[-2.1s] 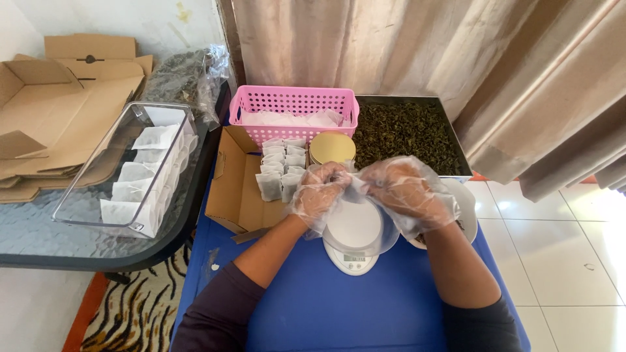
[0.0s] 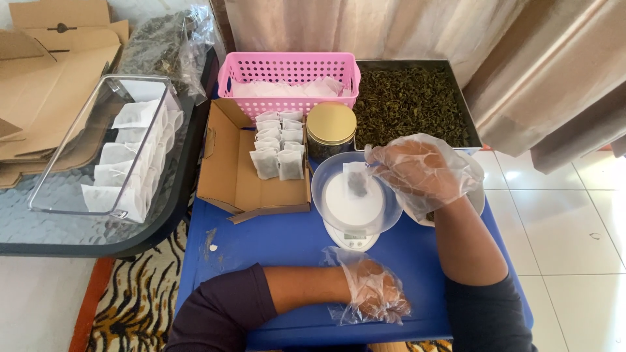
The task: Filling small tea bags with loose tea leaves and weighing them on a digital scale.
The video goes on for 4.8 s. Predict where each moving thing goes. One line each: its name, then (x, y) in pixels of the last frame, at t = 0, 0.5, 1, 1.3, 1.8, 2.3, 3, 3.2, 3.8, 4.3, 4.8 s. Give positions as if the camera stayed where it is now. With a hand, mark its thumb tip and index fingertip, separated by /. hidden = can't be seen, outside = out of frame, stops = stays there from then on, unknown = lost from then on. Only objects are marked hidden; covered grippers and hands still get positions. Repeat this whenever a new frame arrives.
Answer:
white filled tea bag: (356, 180) (358, 182) (357, 193) stops
left hand: (401, 283)/(402, 297) (401, 282)/(406, 299) (396, 314)/(404, 318) (391, 324)/(400, 316) (352, 256)/(379, 242) (354, 240)/(398, 242) (379, 329)/(414, 283) (397, 327)/(426, 279) (391, 330)/(416, 302) (395, 341)/(419, 303) (392, 338)/(415, 304)
right hand: (376, 156)/(386, 163) (386, 195)/(379, 175) (419, 156)/(383, 160) (416, 160)/(385, 162) (415, 161)/(383, 160) (412, 167)/(382, 161) (409, 176)/(381, 164) (408, 179)/(380, 165) (406, 186)/(381, 168) (402, 193)/(380, 173) (399, 200)/(381, 179)

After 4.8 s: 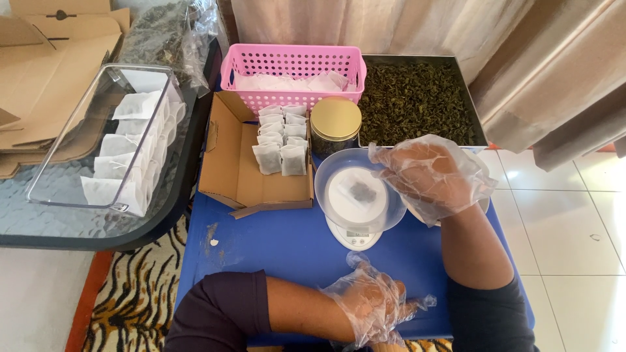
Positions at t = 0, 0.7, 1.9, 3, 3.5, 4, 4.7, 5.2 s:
white filled tea bag: (360, 192) (358, 187) (269, 163) stops
white drawstring tea bag: hidden hidden hidden hidden hidden hidden (311, 54) (366, 110)
left hand: (392, 338)/(415, 305) (400, 350)/(420, 303) (401, 344)/(417, 304) (396, 349)/(420, 303) (393, 340)/(402, 311) (367, 296)/(374, 274) (319, 226)/(325, 209) (319, 151)/(323, 135)
right hand: (404, 200)/(386, 179) (382, 162)/(356, 172) (253, 140)/(259, 156) (339, 100)/(313, 80) (329, 102)/(329, 78) (322, 91)/(321, 84) (319, 60)/(320, 62) (367, 116)/(366, 124)

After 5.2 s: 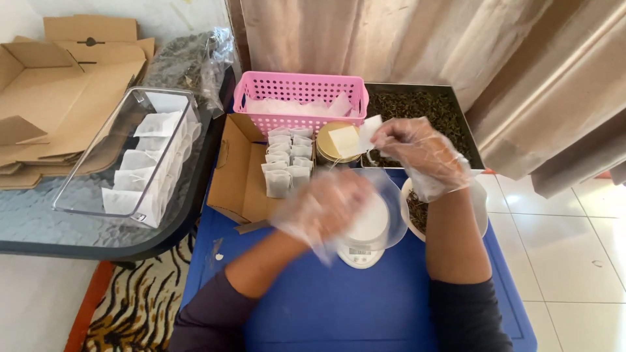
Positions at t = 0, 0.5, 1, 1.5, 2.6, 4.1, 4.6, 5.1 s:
white drawstring tea bag: (370, 133) (352, 165) (347, 159) (346, 163) (351, 174) (352, 161) (353, 158) (347, 172)
left hand: (326, 169)/(330, 155) (337, 164)/(350, 143) (330, 145)/(333, 144) (334, 150)/(340, 139) (350, 151)/(355, 145) (338, 167)/(344, 156) (342, 154)/(342, 149) (344, 155)/(343, 142)
right hand: (370, 139)/(369, 145) (369, 160)/(354, 158) (354, 148)/(350, 140) (360, 149)/(352, 144) (363, 168)/(342, 152) (365, 159)/(363, 154) (367, 147)/(360, 140) (361, 157)/(352, 156)

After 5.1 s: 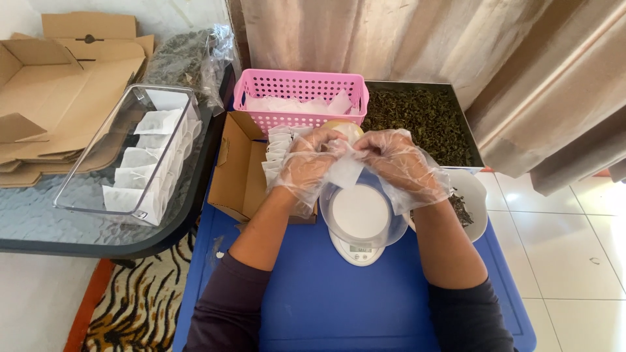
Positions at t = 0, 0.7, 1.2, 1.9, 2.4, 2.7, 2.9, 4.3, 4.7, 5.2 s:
white drawstring tea bag: (345, 167) (344, 154) (345, 151) (345, 153) (344, 152) (343, 149) (344, 147) (346, 155) stops
left hand: (342, 150)/(341, 138) (340, 153)/(343, 123) (331, 151)/(342, 132) (335, 149)/(335, 149) (330, 149)/(331, 147) (325, 149)/(328, 145) (324, 149)/(327, 144) (329, 156)/(334, 151) (333, 162)/(337, 151) (327, 160)/(332, 152)
right hand: (359, 152)/(351, 151) (354, 171)/(344, 166) (355, 162)/(346, 155) (352, 164)/(356, 172) (366, 164)/(348, 153) (413, 144)/(393, 129) (430, 125)/(424, 123) (370, 134)/(365, 133) (375, 138)/(366, 135) (369, 138)/(358, 139)

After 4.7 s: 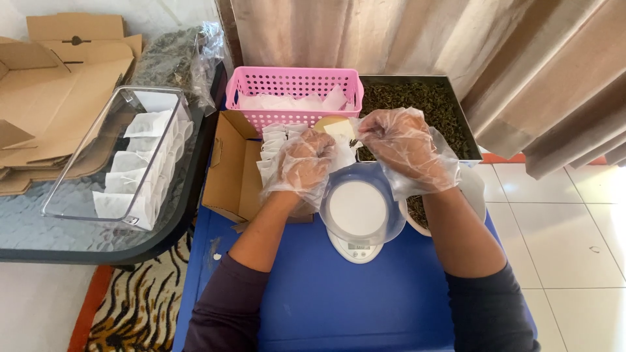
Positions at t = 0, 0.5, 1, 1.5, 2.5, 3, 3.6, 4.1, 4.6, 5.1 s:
left hand: (327, 159)/(331, 149) (321, 157)/(326, 149) (320, 152)/(326, 148) (281, 174)/(311, 151) (328, 150)/(328, 151) stops
right hand: (367, 134)/(359, 131) (361, 135)/(350, 136) (373, 136)/(368, 127) (401, 125)/(410, 138) (409, 127)/(405, 120) (408, 144)/(406, 139) (417, 126)/(417, 122) (411, 147)/(417, 142) (413, 139)/(418, 131) (396, 146)/(395, 138)

